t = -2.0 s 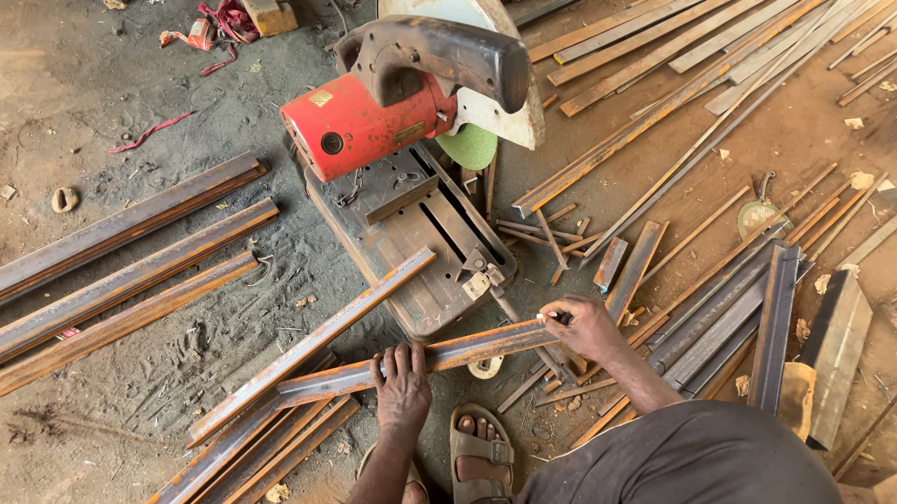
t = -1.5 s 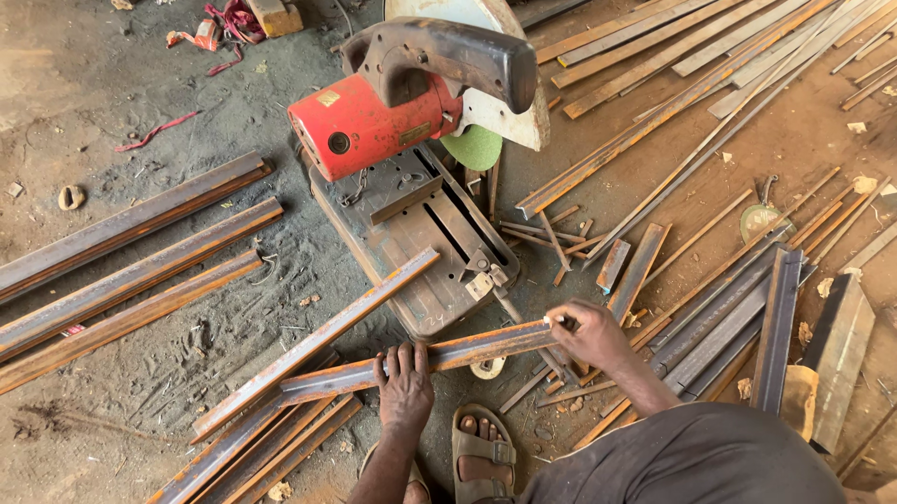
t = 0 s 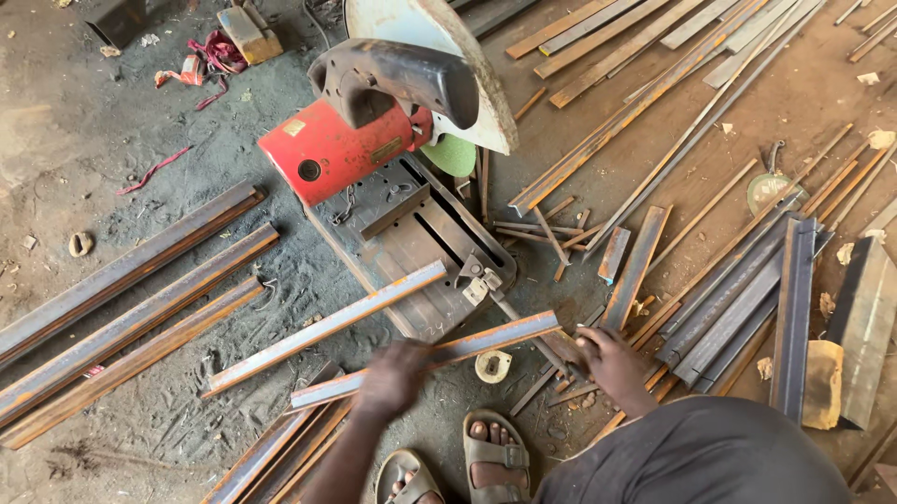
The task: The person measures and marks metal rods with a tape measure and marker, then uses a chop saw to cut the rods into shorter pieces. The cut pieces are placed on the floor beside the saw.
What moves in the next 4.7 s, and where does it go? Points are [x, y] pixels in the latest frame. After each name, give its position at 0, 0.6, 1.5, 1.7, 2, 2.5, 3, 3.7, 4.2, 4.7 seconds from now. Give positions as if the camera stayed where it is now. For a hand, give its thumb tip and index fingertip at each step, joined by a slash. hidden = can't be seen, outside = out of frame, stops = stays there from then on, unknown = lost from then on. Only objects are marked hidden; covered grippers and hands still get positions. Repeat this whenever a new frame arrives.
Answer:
rusty angle iron length: [425, 358] [426, 378] [371, 376] [415, 359] [435, 355] stops
short angle iron offcut: [568, 350] [556, 346] [571, 323] [568, 322] [563, 318] stops
left hand: [425, 371]/[431, 342] [428, 377]/[436, 359] [329, 362]/[351, 367] [373, 351]/[394, 354] [393, 343]/[411, 347] [456, 349]/[469, 354] [568, 333]/[570, 326] stops
right hand: [580, 344]/[579, 331] [559, 356]/[562, 335] [584, 324]/[576, 318] [581, 324]/[570, 319] [575, 313]/[564, 312] [574, 311]/[563, 311] [581, 307]/[576, 310] [569, 308]/[565, 298] [557, 311]/[557, 301] [557, 311]/[557, 300]

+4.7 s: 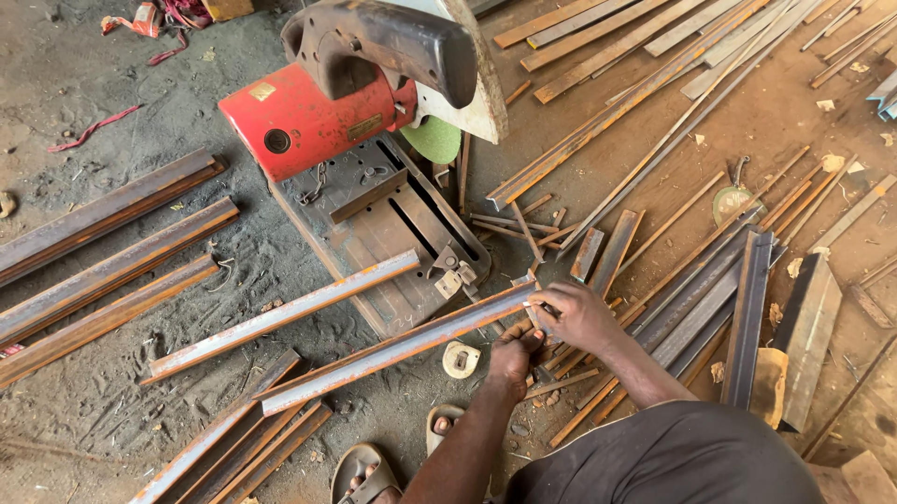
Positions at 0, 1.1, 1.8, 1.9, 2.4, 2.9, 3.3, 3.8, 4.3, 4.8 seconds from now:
rusty angle iron length: [401, 349] [401, 349] [406, 345] [406, 343] [406, 348] [405, 346] [406, 348] [410, 338] [402, 340] [353, 364]
short angle iron offcut: [537, 311] [536, 310] [549, 355] stops
white chalk stick: [528, 304] [529, 306] [562, 313] [560, 314] [533, 316] [532, 314] [541, 336] [553, 331] [533, 307] [560, 330]
left hand: [537, 332]/[538, 321] [536, 332]/[538, 325] [447, 353]/[431, 315] [422, 354]/[390, 322] [413, 359]/[384, 334] [414, 360]/[381, 333] [413, 360]/[382, 333] [391, 362]/[398, 317] [384, 364]/[393, 311] [348, 390]/[349, 352]
right hand: [532, 310]/[533, 299] [535, 309]/[534, 306] [565, 321]/[568, 315] [556, 322]/[559, 316] [536, 326]/[540, 312] [534, 326]/[537, 318] [539, 341]/[543, 332] [553, 339]/[558, 331] [534, 315]/[538, 306] [562, 335]/[565, 329]

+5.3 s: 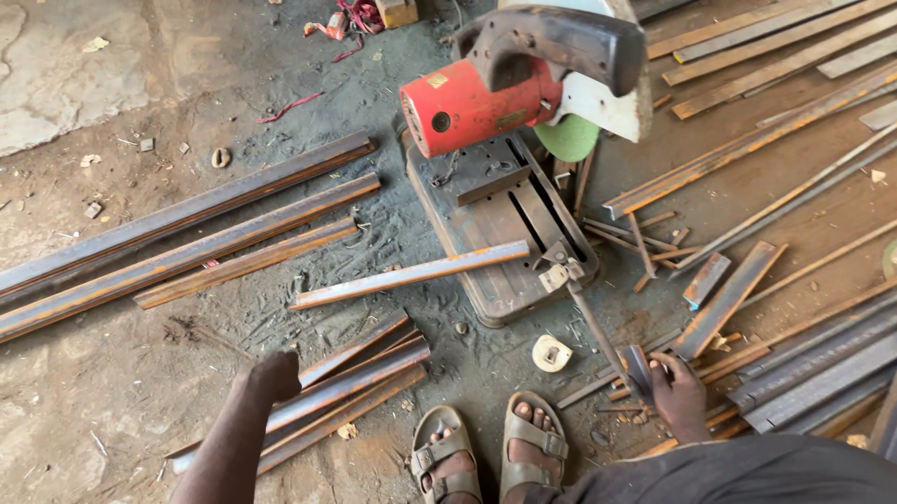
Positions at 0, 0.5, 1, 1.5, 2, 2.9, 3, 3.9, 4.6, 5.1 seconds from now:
rusty angle iron length: [247, 263] [247, 263] [249, 270] [241, 267] [232, 297] [505, 348] stops
short angle iron offcut: [638, 374] [636, 373] [648, 384] [647, 382] [649, 370] [670, 341] [670, 337] [652, 334] stops
white chalk stick: [664, 368] [658, 382] [674, 396] [672, 394] [673, 379] hidden hidden [672, 339] [653, 311] [640, 315]
left hand: [295, 371]/[295, 353] [293, 274]/[291, 262] [305, 257]/[311, 233] [302, 250]/[301, 232] [296, 285]/[294, 272] [587, 347]/[592, 330] [588, 345]/[597, 323] [641, 362]/[622, 351] [646, 355]/[638, 350] [648, 352]/[645, 350]
right hand: [653, 361]/[653, 352] [638, 372]/[648, 360] [658, 391]/[664, 378] [662, 393]/[666, 382] [657, 376]/[667, 368] [681, 347]/[681, 337] [677, 344]/[678, 333] [671, 342]/[666, 324] [659, 323]/[655, 311] [642, 323]/[643, 313]

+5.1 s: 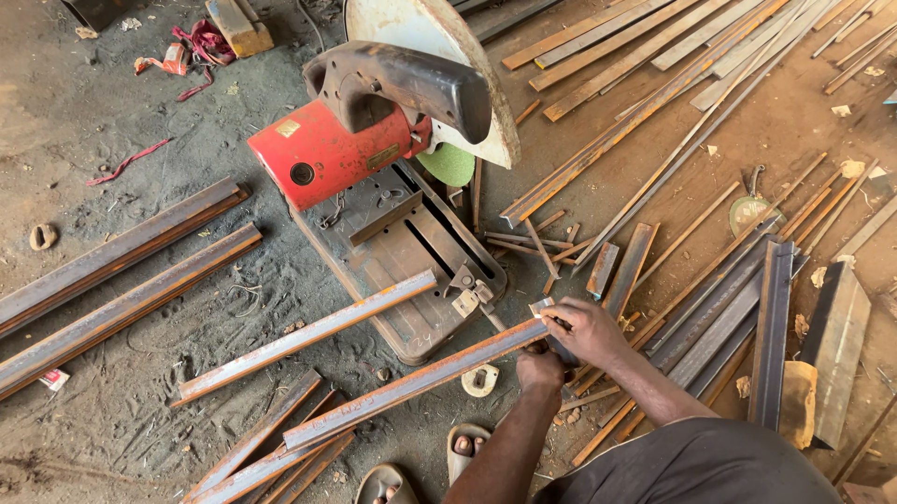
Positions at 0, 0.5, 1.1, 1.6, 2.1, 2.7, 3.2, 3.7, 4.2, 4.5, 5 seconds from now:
rusty angle iron length: [421, 381] [421, 381] [421, 381] [421, 381] [420, 384] [417, 388] [417, 389] [418, 390] [415, 391] [414, 358] [313, 391]
short angle iron offcut: [555, 336] [555, 334] [553, 334] [564, 347] [560, 364] [560, 364] [560, 364] [560, 363] [559, 362] [554, 359] [554, 350]
white chalk stick: [541, 316] [542, 316] [541, 322] [575, 333] [559, 314] [548, 329] [546, 329] [561, 349] [582, 346] hidden hidden
left hand: [555, 351]/[553, 347] [555, 354]/[553, 346] [552, 353]/[549, 348] [567, 367]/[556, 354] [433, 396]/[405, 363] [415, 393]/[409, 368] [413, 394]/[411, 369] [416, 396]/[410, 371] [411, 410]/[404, 378] [399, 376]/[388, 367] [327, 366]/[344, 357]
right hand: [544, 324]/[544, 314] [543, 324]/[543, 315] [541, 323]/[541, 322] [581, 329]/[581, 330] [562, 322]/[562, 313] [549, 336]/[552, 326] [547, 339]/[548, 327] [554, 355]/[556, 351] [582, 349]/[573, 338] [567, 356]/[567, 342] [570, 359]/[568, 343]

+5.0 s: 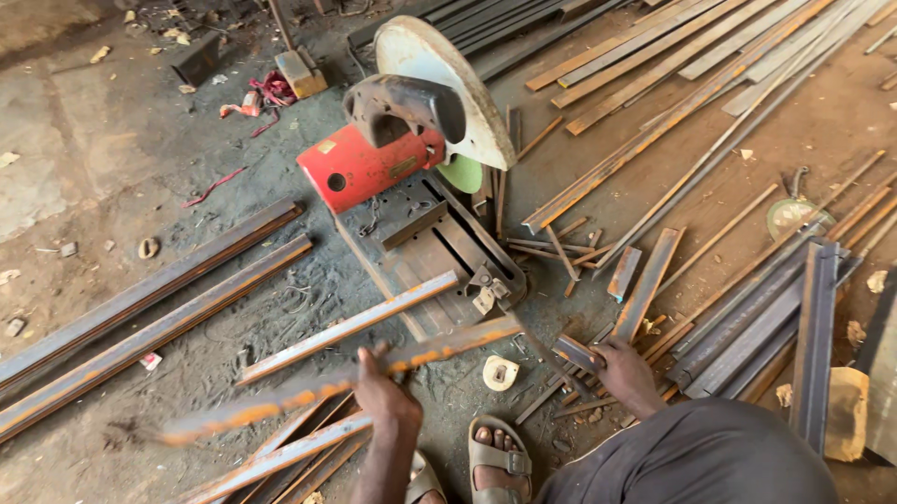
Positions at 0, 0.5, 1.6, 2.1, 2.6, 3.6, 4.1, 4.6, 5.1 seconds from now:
rusty angle iron length: [350, 379] [447, 349] [453, 363] stops
short angle iron offcut: [577, 354] [586, 335] [579, 336] [584, 338] [588, 341] [586, 343] [584, 342] [597, 353] [604, 367]
white chalk stick: hidden hidden [596, 329] [599, 328] [609, 313] [571, 333] [570, 337] [588, 325] [589, 330]
left hand: [361, 354]/[376, 348] [448, 343]/[463, 342] [496, 359]/[500, 366] [576, 354]/[581, 351] [581, 351]/[587, 355] [581, 354]/[584, 354] [579, 355]/[582, 352] [584, 361]/[589, 356] [489, 358]/[475, 327]
right hand: [595, 364]/[594, 349] [592, 343]/[602, 332] [580, 346]/[591, 333] [582, 346]/[591, 331] [606, 326]/[603, 315] [572, 341]/[576, 330] [573, 343]/[574, 337] [599, 332]/[595, 325] [596, 339]/[599, 331]

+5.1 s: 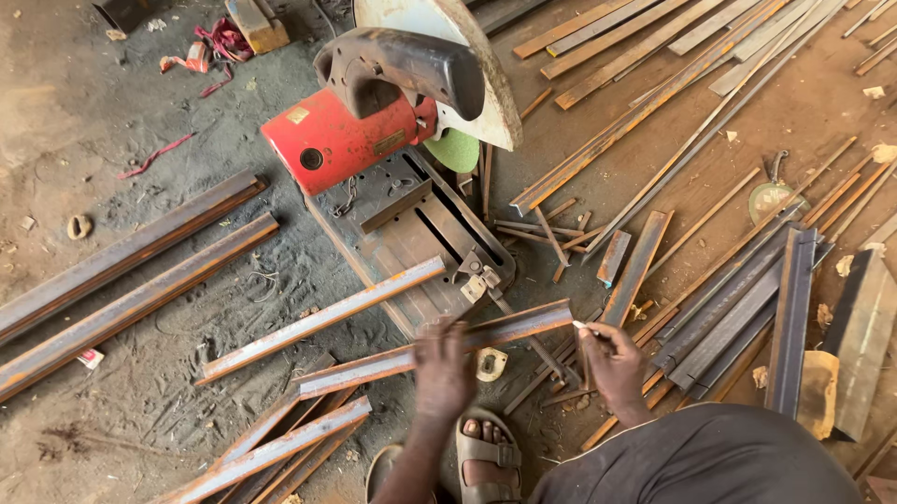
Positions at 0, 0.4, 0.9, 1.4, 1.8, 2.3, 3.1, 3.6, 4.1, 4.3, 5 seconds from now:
rusty angle iron length: [435, 350] [434, 349] [434, 350] [435, 354] [429, 347] [372, 371] [276, 446] stops
white chalk stick: [579, 325] [561, 334] [559, 334] [566, 349] [568, 372] hidden hidden hidden hidden hidden hidden
left hand: [474, 355]/[460, 322] [437, 352]/[409, 328] [436, 352]/[409, 328] [438, 354]/[409, 328] [414, 364]/[409, 331] [364, 383]/[367, 366] [215, 439]/[219, 409] outside/[185, 491] outside outside [202, 350]/[195, 344]
right hand: [585, 335]/[589, 326] [564, 346]/[570, 343] [560, 346]/[566, 342] [563, 359]/[569, 354] [568, 378]/[574, 364] [536, 373]/[539, 360] [553, 388]/[553, 377] [576, 383]/[572, 374] [581, 341]/[573, 337] [598, 304]/[585, 301] [426, 59]/[435, 33]

